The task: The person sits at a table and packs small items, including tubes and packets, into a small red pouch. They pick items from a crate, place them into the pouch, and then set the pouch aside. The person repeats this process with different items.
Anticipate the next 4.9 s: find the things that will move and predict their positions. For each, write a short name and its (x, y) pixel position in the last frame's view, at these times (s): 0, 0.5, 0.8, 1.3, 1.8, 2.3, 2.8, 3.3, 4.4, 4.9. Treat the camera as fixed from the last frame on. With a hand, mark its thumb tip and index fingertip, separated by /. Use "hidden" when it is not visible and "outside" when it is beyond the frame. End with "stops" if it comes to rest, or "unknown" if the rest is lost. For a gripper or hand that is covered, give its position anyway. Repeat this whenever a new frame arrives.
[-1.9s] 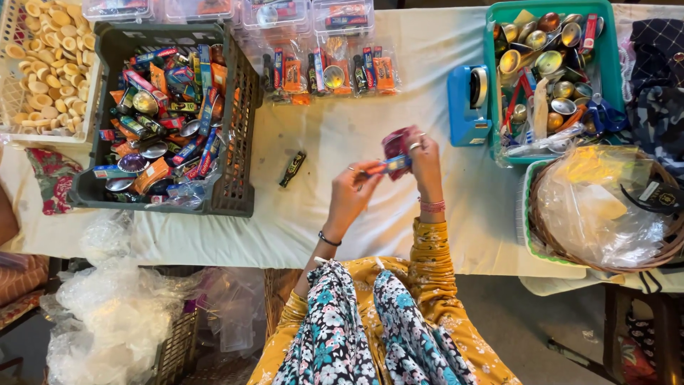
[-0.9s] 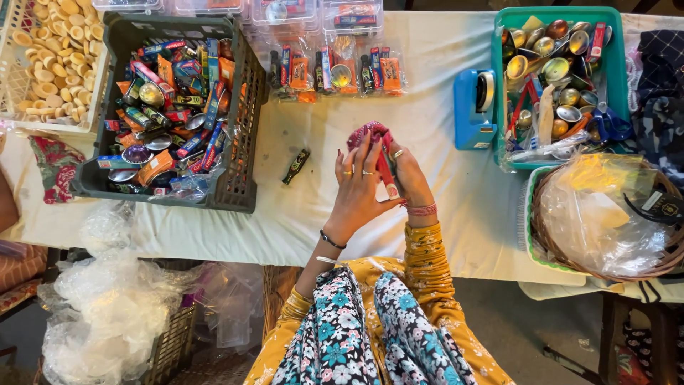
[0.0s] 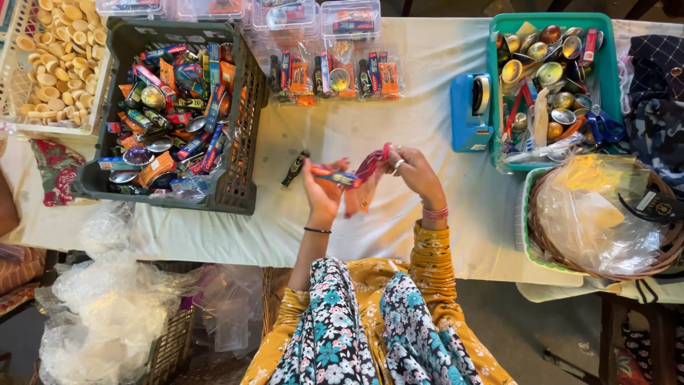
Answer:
red patterned cloth: (371, 164) (393, 131) (374, 162) (364, 169) (363, 141) (406, 150) (423, 139) (415, 135) (412, 129) (409, 123)
blue and red toothpaste box: (335, 176) (329, 195) (318, 187) stops
orange sachet: (357, 197) (364, 191) (364, 191) (364, 191) (364, 191) (364, 191) (364, 191) (365, 185) (404, 165) (400, 159)
left hand: (307, 159)/(331, 164) (317, 171)/(294, 174) (359, 162)/(371, 156) (367, 172)/(366, 162) (354, 166)/(351, 148) (323, 158)/(346, 150) (317, 159)/(334, 144) (371, 197)/(358, 187) (400, 176)/(401, 170) (392, 172)/(396, 167)
right hand: (389, 152)/(382, 162) (407, 150)/(400, 143) (384, 177)/(374, 167) (384, 166)/(374, 142) (386, 158)/(377, 140) (433, 126)/(424, 131) (429, 136)/(438, 125) (426, 132)/(425, 124) (418, 133)/(417, 126) (421, 130)/(405, 133)

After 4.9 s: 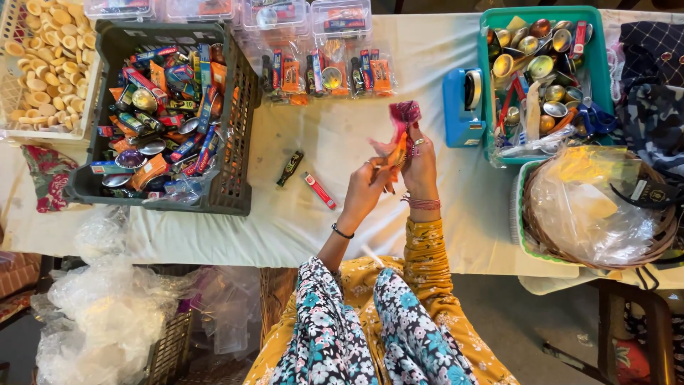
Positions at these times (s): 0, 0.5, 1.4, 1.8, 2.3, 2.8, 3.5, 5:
red patterned cloth: (403, 120) (400, 124) (371, 127) (371, 126) (388, 130) (390, 138) (412, 125) (383, 127)
orange sachet: (395, 155) (394, 157) (362, 151) (368, 166) (374, 162) (384, 165) (385, 147) (346, 149)
left hand: (388, 168)/(391, 164) (393, 174)/(392, 169) (365, 154)/(358, 136) (365, 156)/(369, 155) (369, 156)/(372, 155) (374, 159)/(380, 174) (378, 162)/(379, 162) (342, 153)/(342, 144)
right hand: (415, 126)/(400, 130) (406, 128)/(396, 124) (370, 143)/(364, 144) (369, 146)/(363, 137) (396, 128)/(381, 126) (407, 122)/(396, 126) (429, 117)/(408, 113) (388, 137)/(384, 124)

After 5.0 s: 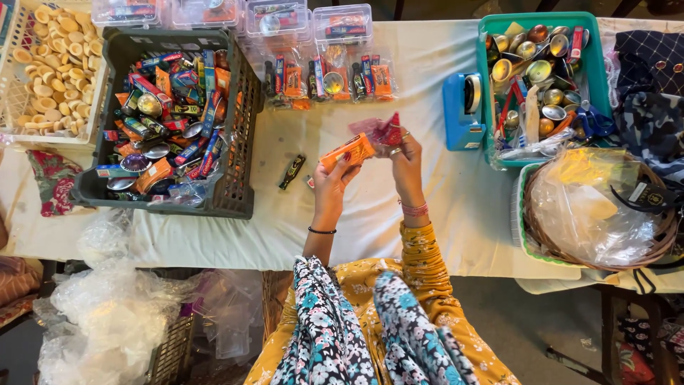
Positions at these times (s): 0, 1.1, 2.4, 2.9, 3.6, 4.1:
red patterned cloth: (384, 132) (387, 132) (387, 142) (392, 143) (404, 140) (354, 135)
orange sachet: (347, 154) (359, 165) (352, 163) (351, 159) (348, 154) (341, 157)
left hand: (343, 158)/(343, 149) (362, 169)/(353, 151) (354, 165)/(346, 158) (350, 164)/(341, 160) (338, 161)/(340, 148) (330, 156)/(347, 149)
right hand: (389, 142)/(385, 129) (404, 129)/(403, 119) (390, 147)/(393, 131) (395, 138)/(397, 128) (428, 129)/(428, 121) (370, 158)/(353, 135)

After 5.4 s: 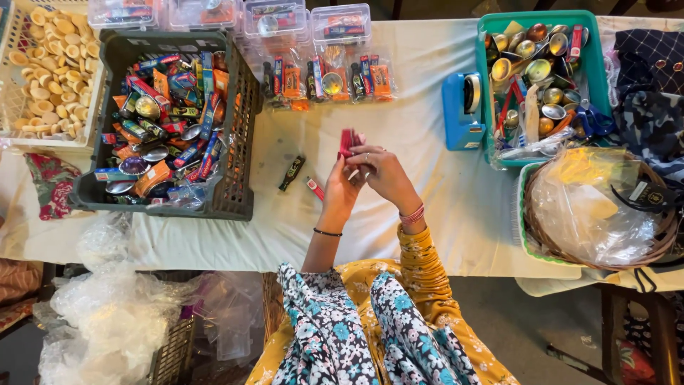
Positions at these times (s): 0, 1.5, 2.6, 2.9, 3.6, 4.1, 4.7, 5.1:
red patterned cloth: (348, 143) (435, 159) stops
blue and red toothpaste box: (314, 188) (314, 188) (331, 179) (331, 180) (331, 184) (332, 187) (331, 172) (332, 175)
small black bottle: (291, 173) (291, 173) (291, 173) (291, 173) (291, 173) (291, 173) (291, 173) (315, 158)
small clear plastic bag: hidden hidden hidden hidden (438, 181) (386, 187) (384, 179) (385, 188)
left hand: (339, 158)/(351, 154) (359, 198)/(337, 172) (357, 211)/(347, 190) (356, 212)/(346, 191) (358, 218)/(349, 197) (355, 226)/(352, 206) (354, 218)/(355, 196) (321, 178)/(316, 158)
right hand: (366, 169)/(350, 158) (457, 164)/(463, 160) (566, 196)/(587, 190) (575, 204)/(584, 202) (458, 188)/(462, 186) (369, 224)/(372, 211) (378, 220)/(379, 209) (377, 222)/(379, 213)

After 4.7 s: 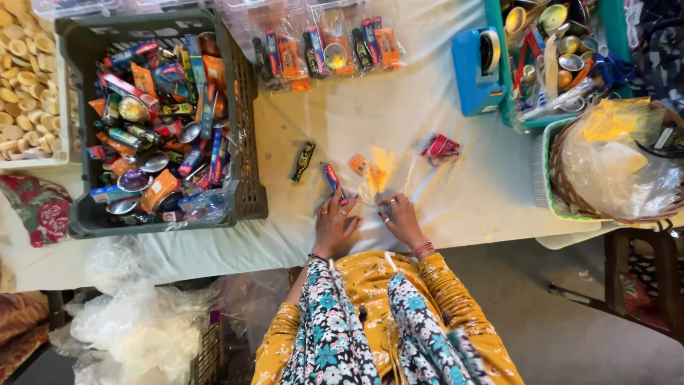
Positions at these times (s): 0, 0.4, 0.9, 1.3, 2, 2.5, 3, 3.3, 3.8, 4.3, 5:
small black bottle: (302, 160) (307, 164) (373, 178) (393, 196) (407, 202) (409, 170) (410, 176) (396, 173) (372, 194) (374, 203) (286, 194)
small clear plastic bag: (383, 174) (384, 183) (384, 180) (381, 178) (380, 186) (374, 196) (379, 196) (383, 206) (385, 212) (381, 210) (288, 171)
left hand: (359, 220)/(357, 197) (316, 181)/(308, 163) (379, 193)/(368, 174) (373, 179)/(360, 163) (370, 177)/(374, 178) (375, 181)/(379, 181) (375, 180)/(382, 179) (381, 188)/(389, 187) (381, 192)/(382, 179) (378, 196)/(381, 181) (288, 184)/(279, 176)
right hand: (382, 216)/(382, 206) (382, 219)/(382, 210) (389, 201)/(381, 203) (390, 200)/(387, 200) (403, 205)/(398, 204) (411, 177)/(415, 166) (411, 174)/(409, 166) (393, 168)/(401, 151) (380, 169)/(383, 169) (380, 178)/(383, 177) (348, 199)/(347, 174)

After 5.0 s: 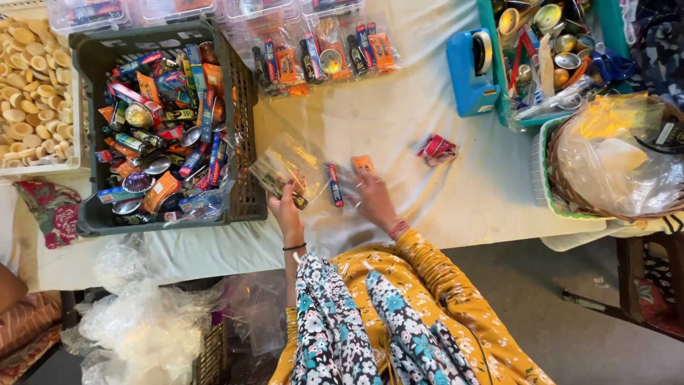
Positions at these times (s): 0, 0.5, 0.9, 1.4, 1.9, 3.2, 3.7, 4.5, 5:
blue and red toothpaste box: (335, 185) (335, 185) (335, 185) (335, 185) (372, 179) (402, 163) (386, 174) (365, 209) (347, 202)
orange sachet: (363, 168) (363, 171) (364, 174) (383, 167) (380, 167) (380, 167) (380, 167) (380, 167) (386, 172)
small black bottle: (286, 191) (306, 189) (324, 188) (311, 186) (320, 187) (347, 191) (356, 203) (356, 206) (341, 201)
small clear plastic bag: (290, 169) (309, 174) (330, 176) (318, 172) (332, 180) (359, 195) (365, 204) (369, 213) (357, 197)
left hand: (290, 181)/(280, 174) (308, 179)/(305, 171) (331, 181)/(333, 175) (320, 177)/(320, 173) (328, 178)/(333, 175) (360, 193)/(363, 188) (366, 199)/(372, 192) (369, 199)/(375, 194) (353, 189)/(355, 181)
right hand: (349, 197)/(349, 173) (363, 187)/(373, 166) (371, 188)/(374, 178) (376, 183)/(386, 165) (381, 182)/(385, 172) (417, 162)/(428, 150) (398, 167)/(406, 154) (376, 177)/(377, 181) (396, 183)/(401, 175)

